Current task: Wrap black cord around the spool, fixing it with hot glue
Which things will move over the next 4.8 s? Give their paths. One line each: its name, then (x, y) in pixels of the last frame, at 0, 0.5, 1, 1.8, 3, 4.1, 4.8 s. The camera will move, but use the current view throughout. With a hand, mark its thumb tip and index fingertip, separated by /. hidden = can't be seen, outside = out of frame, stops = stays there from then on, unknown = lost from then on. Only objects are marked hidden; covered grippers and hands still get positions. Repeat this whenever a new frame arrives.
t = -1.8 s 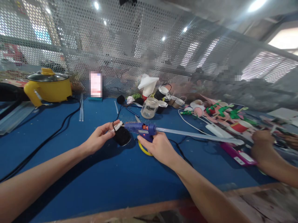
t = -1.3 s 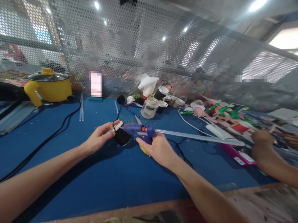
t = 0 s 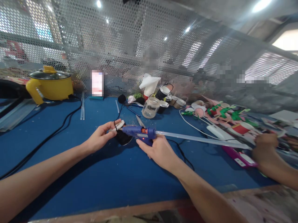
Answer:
blue hot glue gun: (142, 133) (145, 126) (145, 126) (145, 126) (142, 132) (150, 111) (156, 98)
right hand: (139, 139)/(138, 141) (140, 133)/(145, 141) (140, 133)/(145, 141) (141, 134)/(146, 141) (138, 139)/(140, 144) (146, 118)/(147, 120) (155, 96)/(153, 102)

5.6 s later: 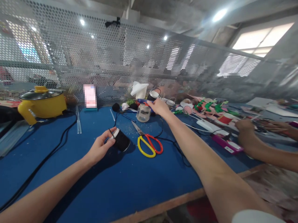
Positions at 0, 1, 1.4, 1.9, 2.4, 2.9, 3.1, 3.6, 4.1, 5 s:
black-wrapped spool with white rim: (121, 140) (123, 142) (124, 145) (128, 147) (130, 147) (129, 146) (129, 146) (127, 150) (125, 152) (126, 144)
left hand: (116, 138)/(112, 142) (118, 141)/(115, 143) (120, 139)/(117, 144) (123, 143)/(119, 147) (123, 144)/(122, 147) (121, 142)/(120, 145) (121, 144)/(122, 142) (126, 145)/(125, 145) (125, 143)/(123, 148) (122, 143)/(120, 145)
right hand: (147, 102)/(149, 106) (116, 129)/(117, 132) (127, 129)/(129, 132) (132, 131)/(130, 131) (133, 130)/(133, 132) (133, 131)/(135, 133) (132, 132)/(133, 134) (127, 138)/(129, 139) (125, 141)/(127, 143) (147, 104)/(150, 110)

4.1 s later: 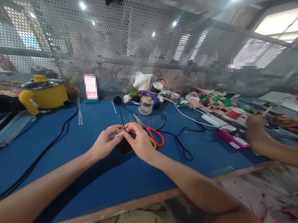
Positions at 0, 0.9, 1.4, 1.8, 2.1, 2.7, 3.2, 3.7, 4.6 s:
black-wrapped spool with white rim: (124, 143) (126, 135) (126, 135) (125, 136) (125, 135) stops
blue hot glue gun: (151, 95) (151, 95) (151, 93) (153, 82) (147, 106) (140, 127) stops
left hand: (124, 134)/(123, 139) (121, 134)/(119, 137) (123, 135)/(118, 137) (120, 134)/(117, 138) (120, 133)/(117, 137) stops
right hand: (124, 132)/(127, 134) (149, 95)/(152, 102) (148, 99)/(150, 100) (150, 94)/(152, 95) (145, 119)/(141, 117) (138, 135)/(144, 142) (139, 135)/(140, 138) (138, 136)/(140, 142) (139, 136)/(139, 139)

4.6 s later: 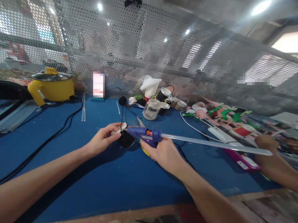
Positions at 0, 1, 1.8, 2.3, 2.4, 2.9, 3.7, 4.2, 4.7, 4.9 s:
right hand: (143, 141)/(142, 144) (142, 141)/(143, 145) (143, 141)/(144, 147) (144, 139)/(149, 147) (144, 140)/(147, 147) (146, 137)/(150, 145) (144, 138)/(150, 145) (145, 139)/(150, 145) (145, 137)/(148, 143) (145, 136)/(148, 141)

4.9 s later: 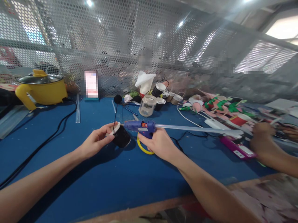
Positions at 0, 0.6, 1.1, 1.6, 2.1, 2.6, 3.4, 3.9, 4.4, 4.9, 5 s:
black-wrapped spool with white rim: (121, 135) (121, 136) (120, 136) (119, 136) (119, 136) (119, 137) (121, 142) (123, 145) (123, 146) (121, 143) (121, 143)
blue hot glue gun: (142, 127) (141, 129) (150, 114) (152, 94) (149, 95) (153, 97) stops
left hand: (117, 135)/(112, 138) (117, 135)/(111, 139) (116, 135)/(111, 139) (113, 136)/(109, 140) (113, 136)/(110, 140) (114, 137)/(111, 141) (116, 138)/(112, 143) (116, 139)/(113, 144) (115, 140)/(113, 145) (113, 137)/(113, 140) (113, 136)/(112, 139)
right hand: (139, 134)/(142, 139) (139, 137)/(144, 143) (145, 123)/(152, 130) (151, 93)/(151, 99) (148, 93)/(152, 98) (109, 116)/(110, 122) (128, 121)/(131, 126) (127, 125)/(130, 129) stops

